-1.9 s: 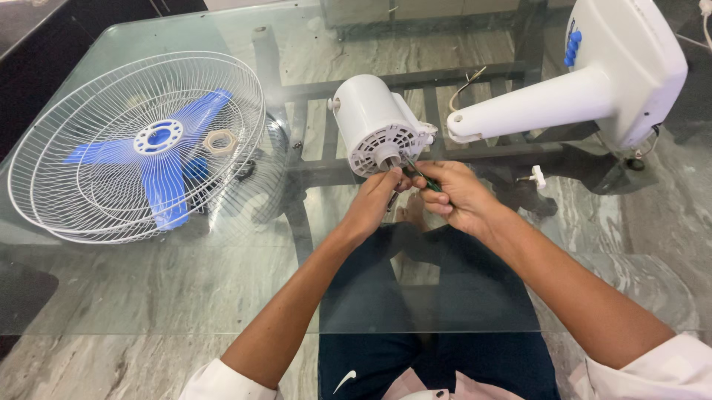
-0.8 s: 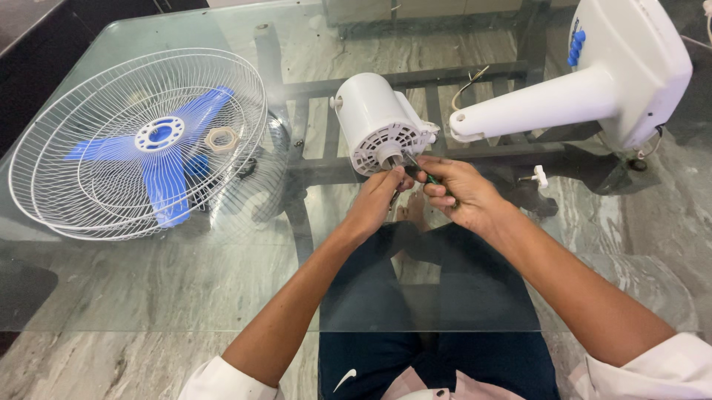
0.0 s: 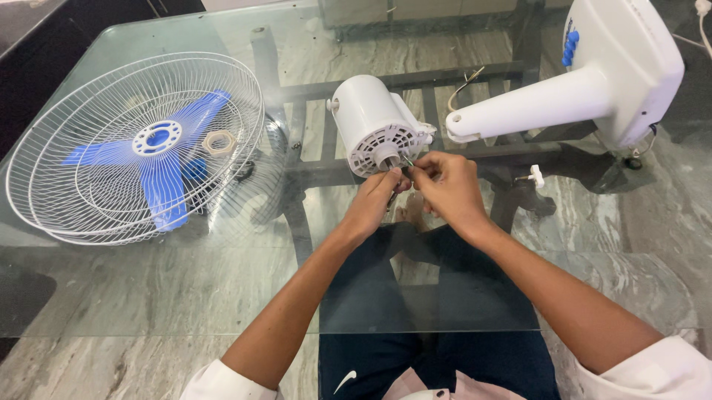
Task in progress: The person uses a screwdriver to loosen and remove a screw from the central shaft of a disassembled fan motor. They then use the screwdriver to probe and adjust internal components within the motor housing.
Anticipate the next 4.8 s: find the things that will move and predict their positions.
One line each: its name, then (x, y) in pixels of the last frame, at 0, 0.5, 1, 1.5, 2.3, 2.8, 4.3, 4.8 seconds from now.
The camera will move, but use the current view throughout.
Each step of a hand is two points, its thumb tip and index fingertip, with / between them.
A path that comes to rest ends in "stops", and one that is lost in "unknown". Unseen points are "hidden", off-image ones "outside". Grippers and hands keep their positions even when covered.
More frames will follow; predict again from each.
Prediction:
green-handled screwdriver: (416, 170) (425, 180) (424, 174) (425, 179) (417, 170) (429, 179) (416, 168) (412, 165)

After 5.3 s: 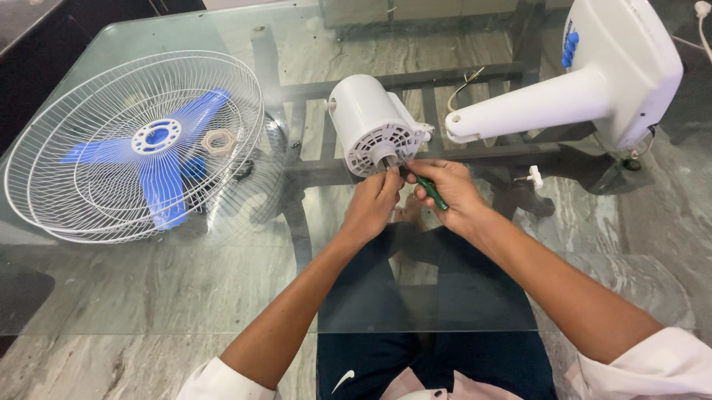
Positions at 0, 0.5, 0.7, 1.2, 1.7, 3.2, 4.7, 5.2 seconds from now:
green-handled screwdriver: (423, 181) (413, 169) (416, 170) (426, 182) (419, 177) (424, 171) (421, 170) (410, 162)
left hand: (395, 168)/(402, 189) (396, 167)/(401, 189) (397, 168)/(401, 191) (399, 166)/(403, 186) (398, 165)/(404, 185) (404, 165)/(407, 185) (399, 170)/(391, 172) (398, 169)/(393, 170)
right hand: (413, 164)/(410, 167) (408, 170)/(414, 168) (405, 166)/(408, 165) (416, 160)/(412, 163) (414, 173)/(411, 164) (420, 173)/(426, 163) (418, 175)/(424, 169) (421, 185)/(420, 170)

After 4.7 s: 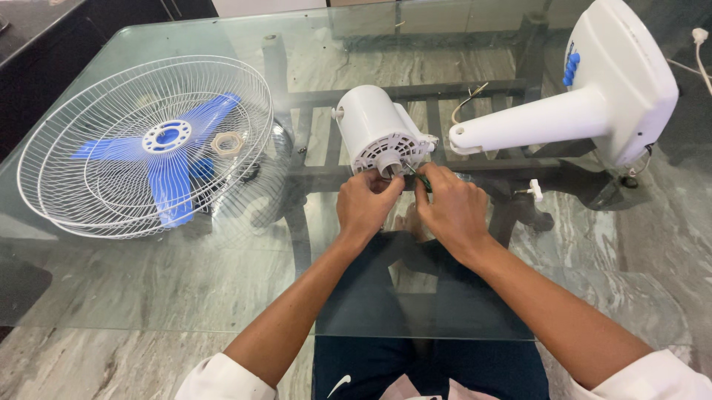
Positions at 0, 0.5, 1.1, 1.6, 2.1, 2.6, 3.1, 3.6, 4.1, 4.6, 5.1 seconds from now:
white fan motor: (377, 132) (376, 131) (369, 131) (367, 131) (365, 131) (366, 131) (370, 128) (362, 134) stops
green-handled screwdriver: (422, 179) (411, 171) (414, 176) (410, 173) (408, 171) (409, 174) (410, 174) (397, 168) (404, 171) (400, 171) (409, 185)
left hand: (400, 178)/(392, 180) (399, 177)/(394, 178) (398, 176)/(395, 182) (397, 175)/(393, 181) (398, 175)/(393, 182) (397, 175)/(392, 183) (354, 116)/(345, 121) (371, 101)/(357, 92) (378, 103)/(365, 90) stops
right hand: (419, 183)/(424, 178) (421, 193)/(420, 178) (407, 177)/(410, 174) (407, 171)/(406, 171) (406, 170)/(406, 172) (404, 172)/(407, 170) (402, 176)/(409, 168) (401, 173)/(406, 173) (402, 175)/(406, 173) (399, 170)/(399, 176) (401, 169)/(400, 174)

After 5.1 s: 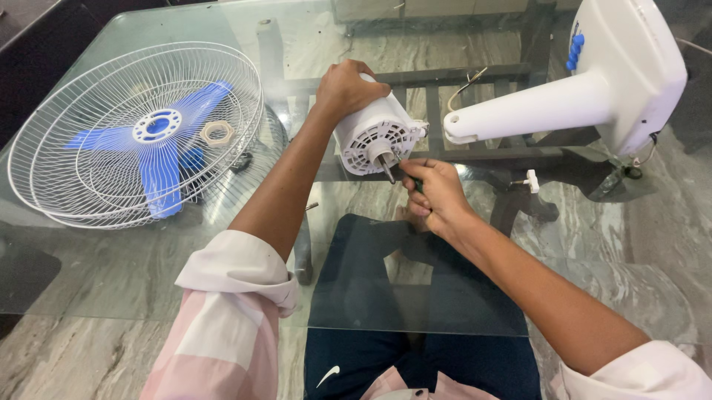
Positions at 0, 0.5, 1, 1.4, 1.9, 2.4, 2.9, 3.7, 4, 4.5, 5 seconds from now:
white fan motor: (369, 124) (370, 125) (372, 123) (373, 123) (378, 123) (392, 135) (404, 140) (407, 137) (403, 139) (396, 135) (388, 133)
green-handled screwdriver: (414, 179) (419, 178) (407, 167) (410, 175) (401, 182) (411, 171) (406, 170) (408, 167) (403, 175) (453, 136) (418, 207)
left hand: (382, 92)/(368, 79) (381, 92)/(369, 80) (381, 65)/(371, 69) (344, 94)/(341, 76) (363, 135)/(344, 85) (361, 128)/(361, 98) (361, 127)/(375, 105) (393, 159)/(375, 103) (404, 199)/(374, 101) (403, 175)/(368, 105) (406, 171)/(351, 101)
right hand: (405, 163)/(404, 167) (410, 162)/(408, 170) (393, 166)/(409, 164) (385, 174)/(394, 169) (384, 184)/(394, 177) (395, 168)/(412, 171) (392, 168)/(410, 165) (394, 172)/(406, 158) (386, 183)/(399, 165) (432, 148)/(440, 133) (399, 193)/(394, 186)

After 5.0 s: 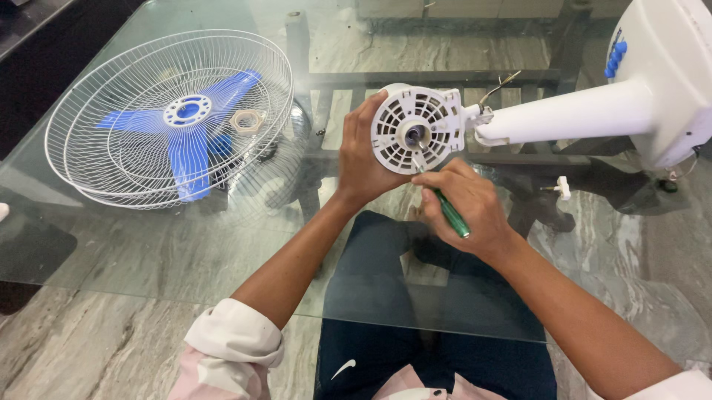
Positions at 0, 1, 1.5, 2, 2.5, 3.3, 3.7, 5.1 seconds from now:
green-handled screwdriver: (443, 203) (427, 192) (427, 187) (428, 189) (435, 200) (434, 173) (429, 173) (465, 182)
left hand: (430, 167)/(381, 94) (424, 166)/(399, 104) (425, 160)/(392, 100) (426, 163)/(392, 101) (431, 163)/(381, 96) (433, 167)/(388, 99) (433, 168)/(394, 102) (430, 170)/(381, 98)
right hand: (424, 189)/(420, 181) (411, 181)/(418, 184) (410, 176)/(416, 175) (409, 180)/(416, 178) (413, 189)/(424, 182) (417, 170)/(431, 162) (411, 171)/(423, 157) (445, 172)/(458, 168)

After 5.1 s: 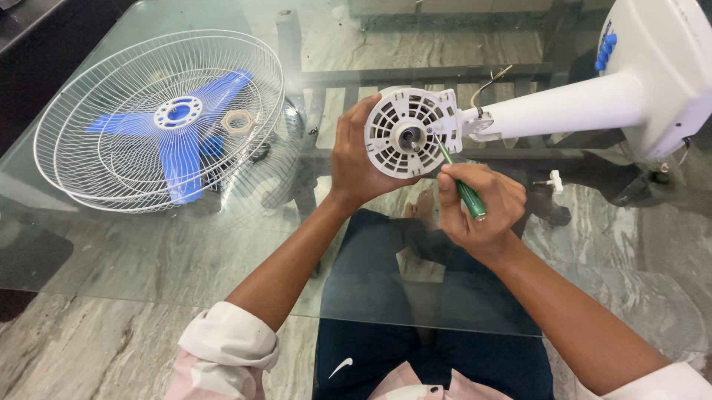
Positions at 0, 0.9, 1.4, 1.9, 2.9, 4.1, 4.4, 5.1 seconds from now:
white fan motor: (409, 131) (414, 128) (408, 120) (407, 120) (406, 122) (405, 123) (406, 123) (403, 113)
green-handled screwdriver: (461, 182) (458, 147) (444, 154) (438, 162) (454, 157) (457, 159) (464, 163) (460, 194)
left hand: (425, 170)/(374, 98) (424, 169)/(388, 98) (418, 164)/(404, 103) (370, 163)/(404, 112) (315, 132)/(311, 131) (312, 136)/(308, 133) (321, 110)/(316, 113) (422, 165)/(415, 153)
right hand: (440, 173)/(453, 168) (436, 148)/(440, 136) (416, 162)/(431, 148) (419, 173)/(422, 161) (418, 173)/(436, 157) (421, 172)/(438, 157) (429, 166)/(457, 157) (432, 165)/(436, 152)

